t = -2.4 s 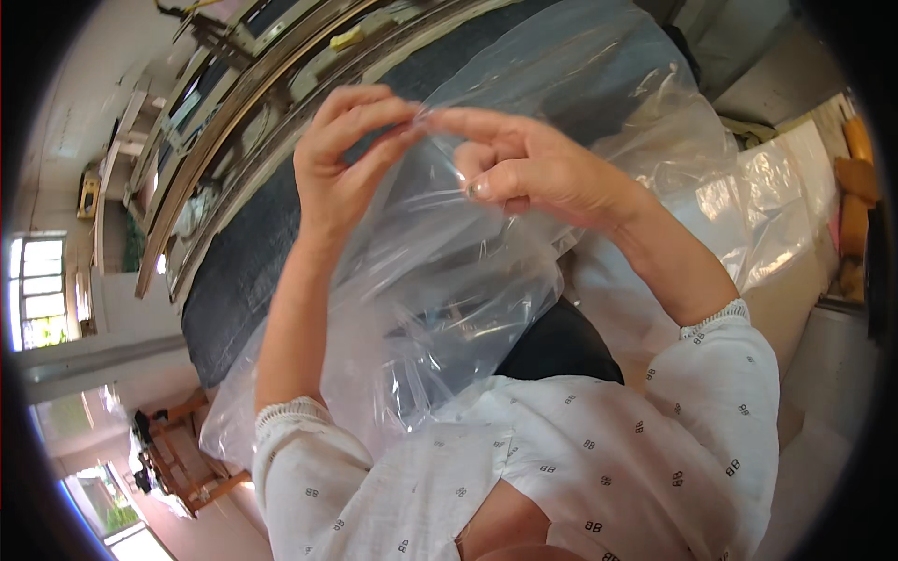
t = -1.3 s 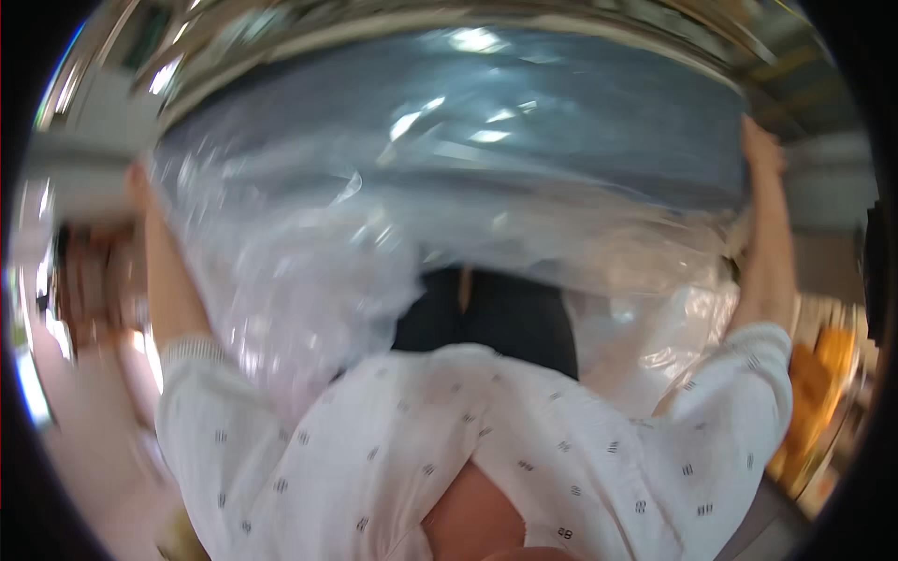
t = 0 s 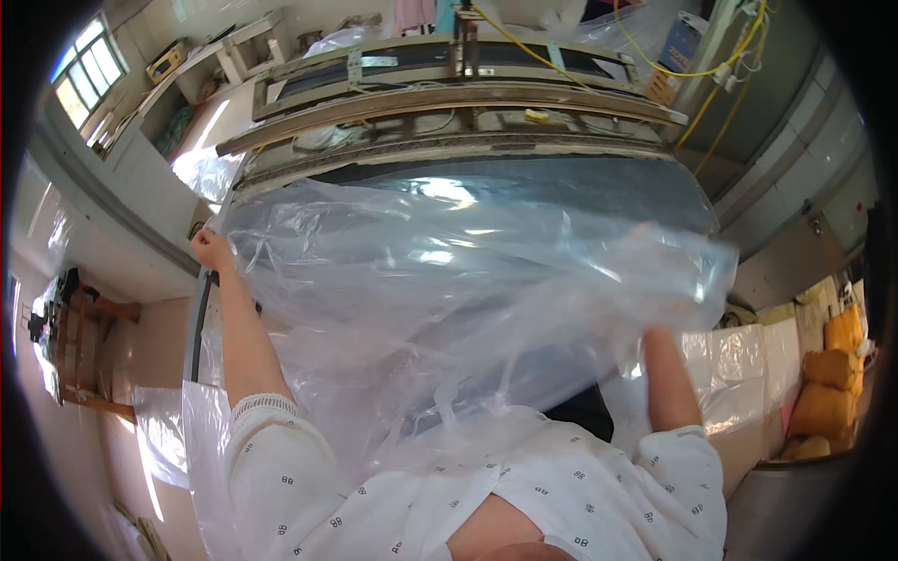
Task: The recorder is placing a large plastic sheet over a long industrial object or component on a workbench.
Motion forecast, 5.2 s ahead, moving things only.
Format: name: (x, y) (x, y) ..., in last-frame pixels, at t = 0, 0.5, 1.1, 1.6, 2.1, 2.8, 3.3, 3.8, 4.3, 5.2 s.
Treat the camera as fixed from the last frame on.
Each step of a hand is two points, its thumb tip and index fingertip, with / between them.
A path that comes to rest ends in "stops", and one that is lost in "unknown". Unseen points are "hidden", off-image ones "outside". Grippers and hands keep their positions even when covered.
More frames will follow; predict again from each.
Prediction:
large clear plastic sheet: (449, 288) (537, 307) (563, 310) (543, 293) (519, 296) (468, 305) (467, 288) (464, 277) (449, 269) (394, 292)
left hand: (204, 227)/(204, 230) (220, 223)/(218, 224) (203, 224)/(197, 224) (200, 233)/(193, 235) (137, 291)/(138, 287) (226, 193)/(227, 195) (247, 172)/(247, 174) (244, 170)/(244, 181) (214, 183)/(222, 184) (198, 243)/(199, 234)
right hand: (719, 92)/(743, 50) (867, 271)/(855, 218) (733, 265)/(744, 239) (680, 178)/(688, 170) (641, 180)/(644, 179) (691, 162)/(692, 160) (681, 156)/(682, 155) (684, 155)/(692, 164) (691, 145)/(691, 150) (684, 206)/(689, 202)

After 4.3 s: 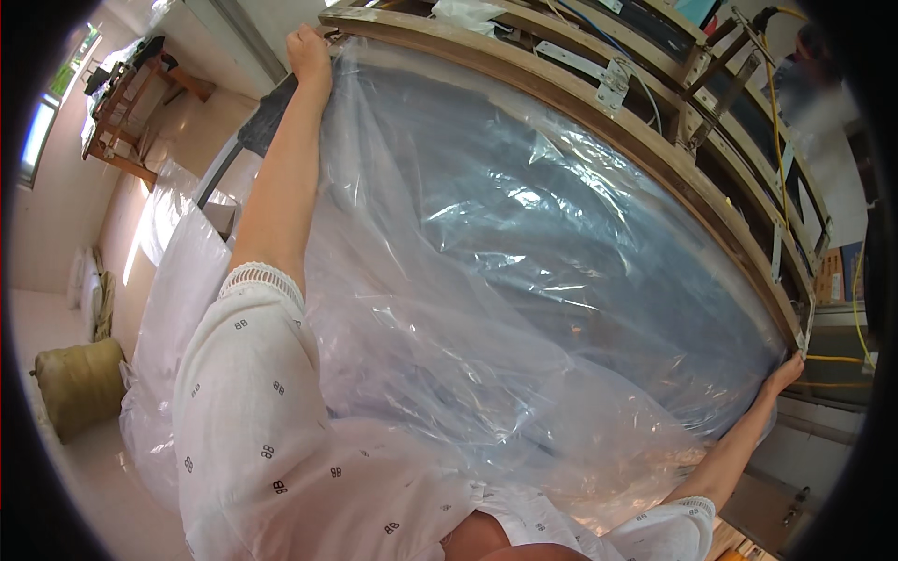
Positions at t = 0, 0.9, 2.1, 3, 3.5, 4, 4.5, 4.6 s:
large clear plastic sheet: (505, 288) (424, 282) (605, 431) (606, 389) (552, 394) (513, 394) (519, 368) (528, 357)
left hand: (308, 27)/(320, 31) (227, 106)/(236, 92) (590, 215)/(620, 181) (550, 235)/(545, 226) (323, 241)/(322, 241) (279, 317)/(275, 313) (249, 153)/(261, 147) (298, 88)/(311, 84)
right hand: (801, 350)/(797, 351) (748, 410)/(754, 408) (693, 473)/(702, 472) (770, 355)/(773, 355) (724, 306)/(725, 307) (685, 277)/(692, 276) (756, 273)/(756, 270) (765, 275)/(764, 277)

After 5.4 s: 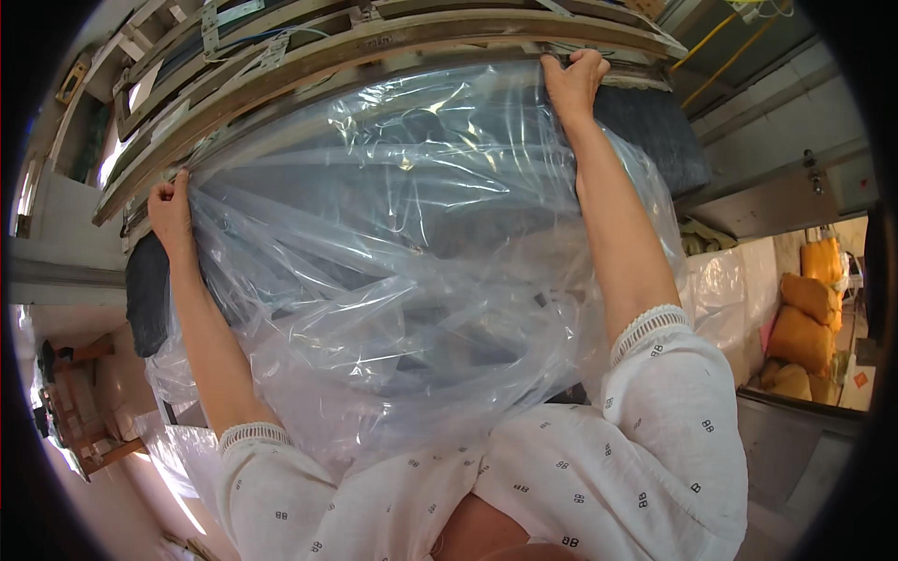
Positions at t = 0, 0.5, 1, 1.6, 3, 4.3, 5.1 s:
large clear plastic sheet: (407, 259) (413, 253) (454, 291) (534, 358) (426, 289) (418, 251) (508, 383)
left hand: (181, 172)/(176, 190) (165, 181)/(169, 190) (169, 220)/(168, 216) (573, 299)/(563, 287) (444, 113)/(434, 107) (421, 71)/(397, 95) (494, 318)/(492, 296)
right hand: (547, 56)/(577, 57) (574, 42)/(584, 55) (632, 138)/(614, 142) (665, 256)/(665, 254) (516, 87)/(513, 80) (556, 38)/(560, 53) (617, 301)/(619, 247)

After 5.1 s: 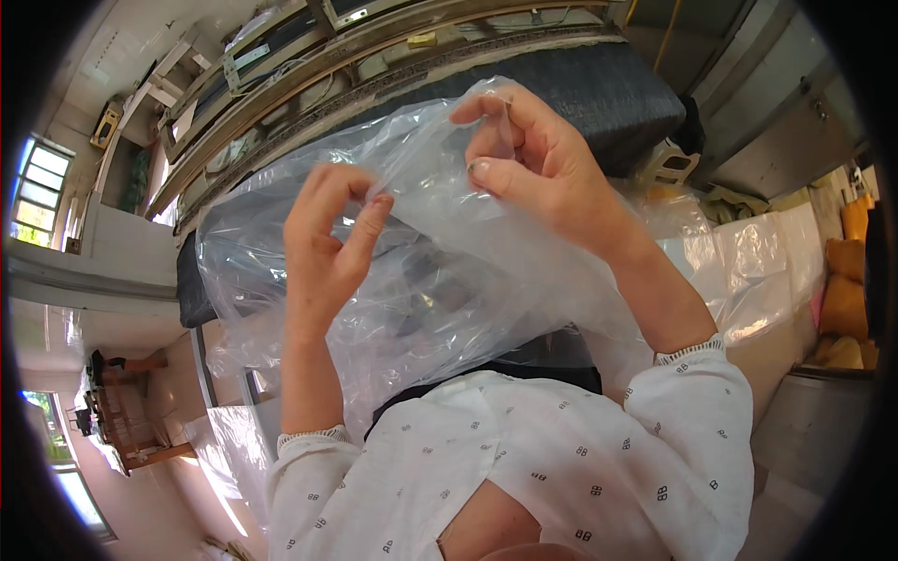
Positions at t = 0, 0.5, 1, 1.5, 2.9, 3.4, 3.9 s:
large clear plastic sheet: (407, 252) (440, 283) (386, 313) (474, 243) (388, 255) (383, 255) (406, 248)
left hand: (394, 204)/(386, 185) (433, 201)/(447, 196) (100, 414)/(93, 405) (287, 268)/(285, 263) (171, 262)/(171, 262) stops
right hand: (486, 171)/(470, 128) (508, 187)/(486, 153) (627, 150)/(622, 152) (723, 51)/(702, 0) (491, 353)/(478, 321) (593, 188)/(568, 196) (580, 260)/(549, 238)

